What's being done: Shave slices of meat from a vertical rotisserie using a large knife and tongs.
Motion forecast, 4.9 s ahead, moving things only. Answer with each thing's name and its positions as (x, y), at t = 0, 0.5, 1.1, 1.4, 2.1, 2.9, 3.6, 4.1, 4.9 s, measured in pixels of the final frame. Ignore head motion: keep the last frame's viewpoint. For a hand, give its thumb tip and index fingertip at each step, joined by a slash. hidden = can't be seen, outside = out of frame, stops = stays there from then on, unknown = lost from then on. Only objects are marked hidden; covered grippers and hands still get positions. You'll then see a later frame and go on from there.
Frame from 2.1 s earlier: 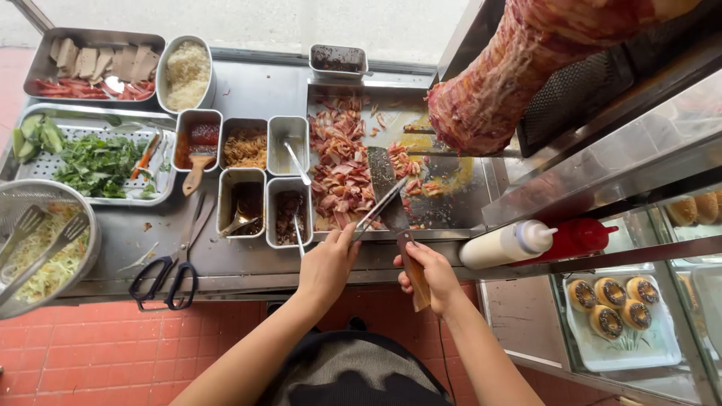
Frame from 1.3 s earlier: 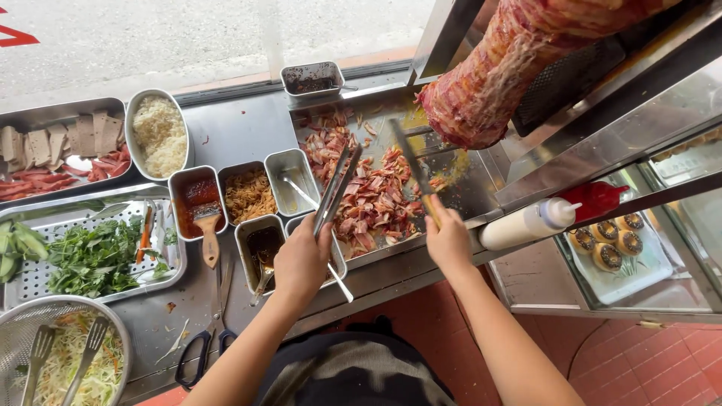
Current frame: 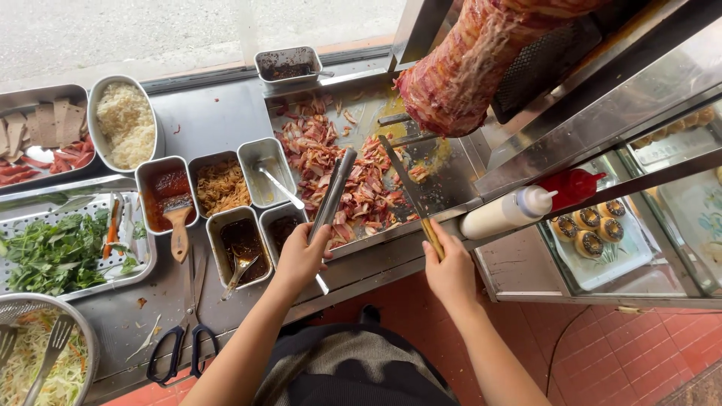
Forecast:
metal tongs: (333, 194) (328, 167) (328, 154) (349, 205) (441, 71) (426, 52) (435, 42) stops
long knife with wooden handle: (411, 194) (385, 182) (364, 210) (382, 169) (569, 33) outside (497, 23) outside outside
meat stack on a vertical spit: (472, 59) (472, 59) (472, 59) (472, 59) (472, 59) (497, 20) stops
left hand: (328, 228)/(324, 229) (314, 199)/(307, 181) (310, 182)/(308, 188) (350, 216)/(342, 219) (429, 112)/(426, 114) (417, 90)/(417, 89) (424, 82)/(415, 73) (418, 91)/(414, 78) (417, 96)/(408, 84)
right hand: (425, 244)/(431, 220) (414, 241)/(410, 223) (393, 257)/(388, 241) (392, 219)/(398, 202) (567, 149)/(605, 107) (523, 61)/(534, 14) (517, 127)/(523, 93) (515, 103)/(516, 67) (513, 69)/(513, 27)

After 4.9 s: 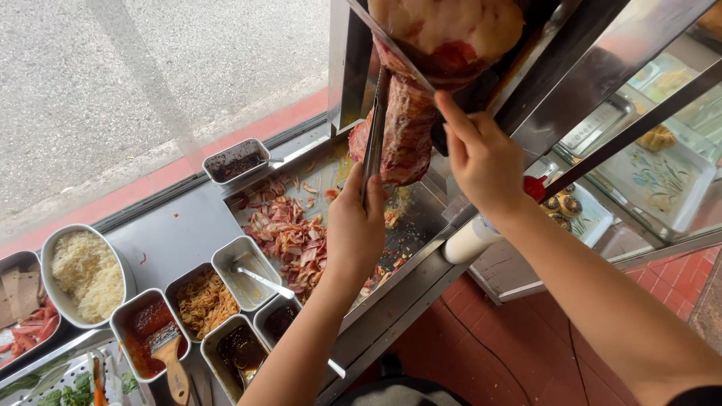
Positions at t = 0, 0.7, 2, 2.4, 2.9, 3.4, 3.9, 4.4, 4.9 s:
metal tongs: (376, 126) (378, 135) (379, 140) (377, 140) (355, 130) (361, 161) (362, 184) stops
long knife with wooden handle: (397, 54) (404, 78) (395, 74) (426, 107) (409, 104) (404, 89) (399, 85) (402, 98) (404, 106)
left hand: (377, 178)/(362, 163) (380, 181)/(364, 166) (382, 181)/(366, 168) (382, 182)/(363, 169) (357, 166)/(352, 160) (361, 194)/(364, 197) (365, 209)/(361, 205) (365, 209)/(367, 208) (366, 210)/(365, 211)
right hand: (451, 124)/(438, 94) (461, 155)/(452, 130) (453, 148)/(442, 122) (477, 176)/(468, 150) (463, 179)/(451, 153) (452, 158)/(446, 129) (445, 156)/(440, 128) (440, 166)/(438, 135) (436, 170)/(434, 138)

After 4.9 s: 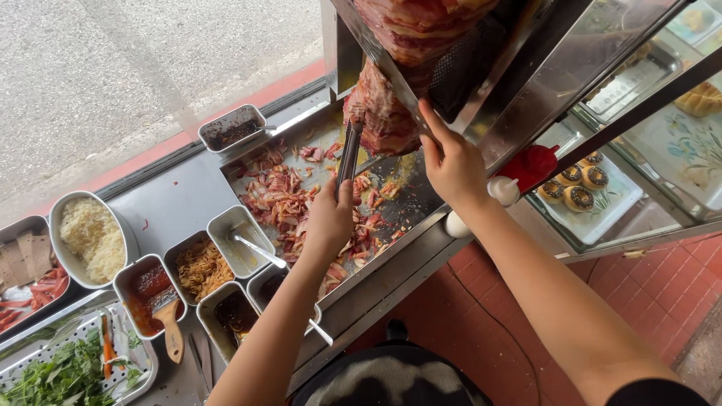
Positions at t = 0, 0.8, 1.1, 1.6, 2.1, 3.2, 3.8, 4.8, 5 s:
metal tongs: (349, 158) (329, 169) (338, 177) (340, 172) (340, 177) (337, 172) stops
long knife with wooden handle: (389, 70) (394, 97) (387, 98) (371, 91) (368, 100) (368, 134) (370, 154) (375, 161) (358, 136)
left hand: (349, 184)/(351, 185) (330, 197)/(336, 204) (332, 195)/(335, 202) (328, 196)/(334, 196) (329, 197)/(334, 195) (327, 197)/(334, 195) stops
right hand: (425, 141)/(422, 106) (430, 165)/(428, 134) (415, 174)/(415, 141) (401, 164)/(401, 132) (396, 167)/(393, 132) (406, 193)/(398, 160) (400, 211)/(395, 177) (404, 213)/(397, 177) (388, 188)/(382, 156)

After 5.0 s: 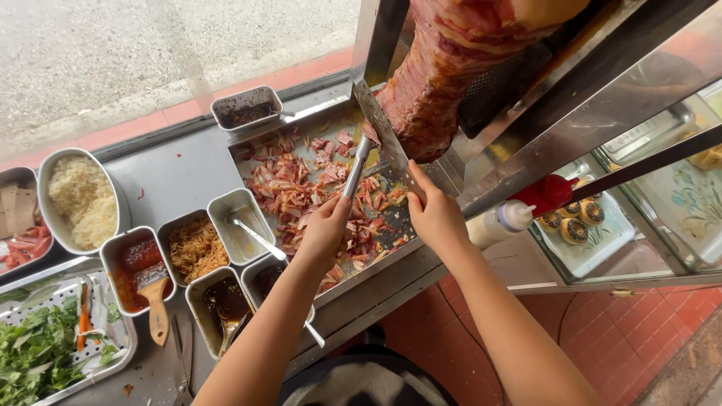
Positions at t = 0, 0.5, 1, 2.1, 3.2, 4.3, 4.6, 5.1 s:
metal tongs: (355, 171) (315, 206) (350, 179) (339, 174) (375, 248) (340, 213) (340, 213) (335, 201)
long knife with wooden handle: (389, 141) (391, 209) (406, 215) (392, 170) (384, 241) (385, 244) (386, 240) (397, 219)
left hand: (340, 197)/(345, 195) (306, 245)/(289, 226) (334, 196)/(350, 208) (329, 187)/(334, 195) (340, 295)/(340, 262) (310, 259)/(307, 227) (313, 264)/(309, 231) (319, 237)/(330, 249)
right hand: (411, 199)/(409, 164) (417, 266)/(423, 229) (421, 282)/(432, 260) (413, 237)/(413, 204) (405, 284)/(394, 291) (407, 290)/(393, 287) (404, 289)/(392, 288) (414, 296)/(423, 269)

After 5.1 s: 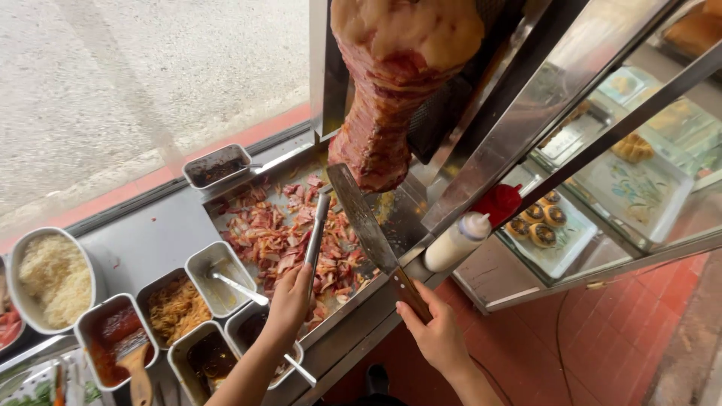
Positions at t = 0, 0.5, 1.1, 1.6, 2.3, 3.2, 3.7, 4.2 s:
metal tongs: (317, 231) (347, 215) (340, 206) (339, 204) stops
long knife with wooden handle: (376, 239) (436, 121) (381, 50) (406, 82) (395, 93) (395, 93) (371, 65) (395, 101)
left hand: (305, 267)/(318, 277) (348, 240)/(356, 249) (331, 228)/(335, 234) (328, 226)/(330, 231) stops
right hand: (401, 309)/(407, 283) (472, 218)/(490, 176) (438, 144)/(434, 116) (455, 167)/(452, 144) (443, 173)/(437, 151) (446, 174)/(440, 149) (429, 143)/(421, 119) (443, 180)/(439, 157)

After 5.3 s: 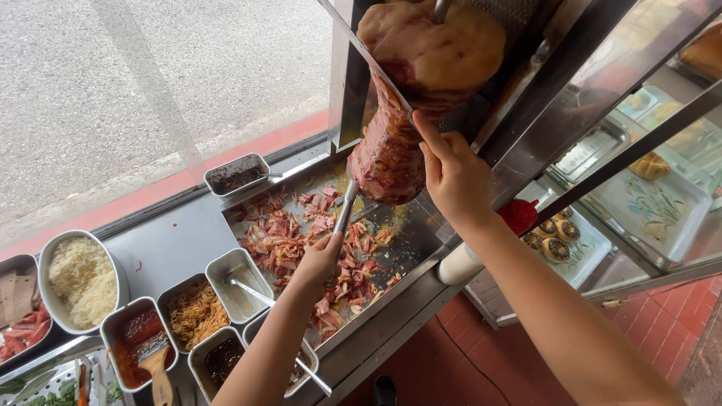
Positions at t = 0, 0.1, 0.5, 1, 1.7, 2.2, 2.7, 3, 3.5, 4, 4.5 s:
long knife with wooden handle: (375, 65) (376, 79) (400, 111) (408, 128) (407, 124) (398, 117) (375, 87) (407, 143) (408, 163) (402, 170) (398, 182)
right hand: (425, 142)/(416, 116) (433, 162)/(423, 138) (449, 185)/(443, 163) (457, 201)/(450, 180) (453, 198)/(448, 177) (442, 188)/(436, 166) (422, 165)/(417, 141) (444, 210)/(441, 188) (437, 229)/(436, 204) (423, 236)/(426, 209) (414, 245)/(419, 217)

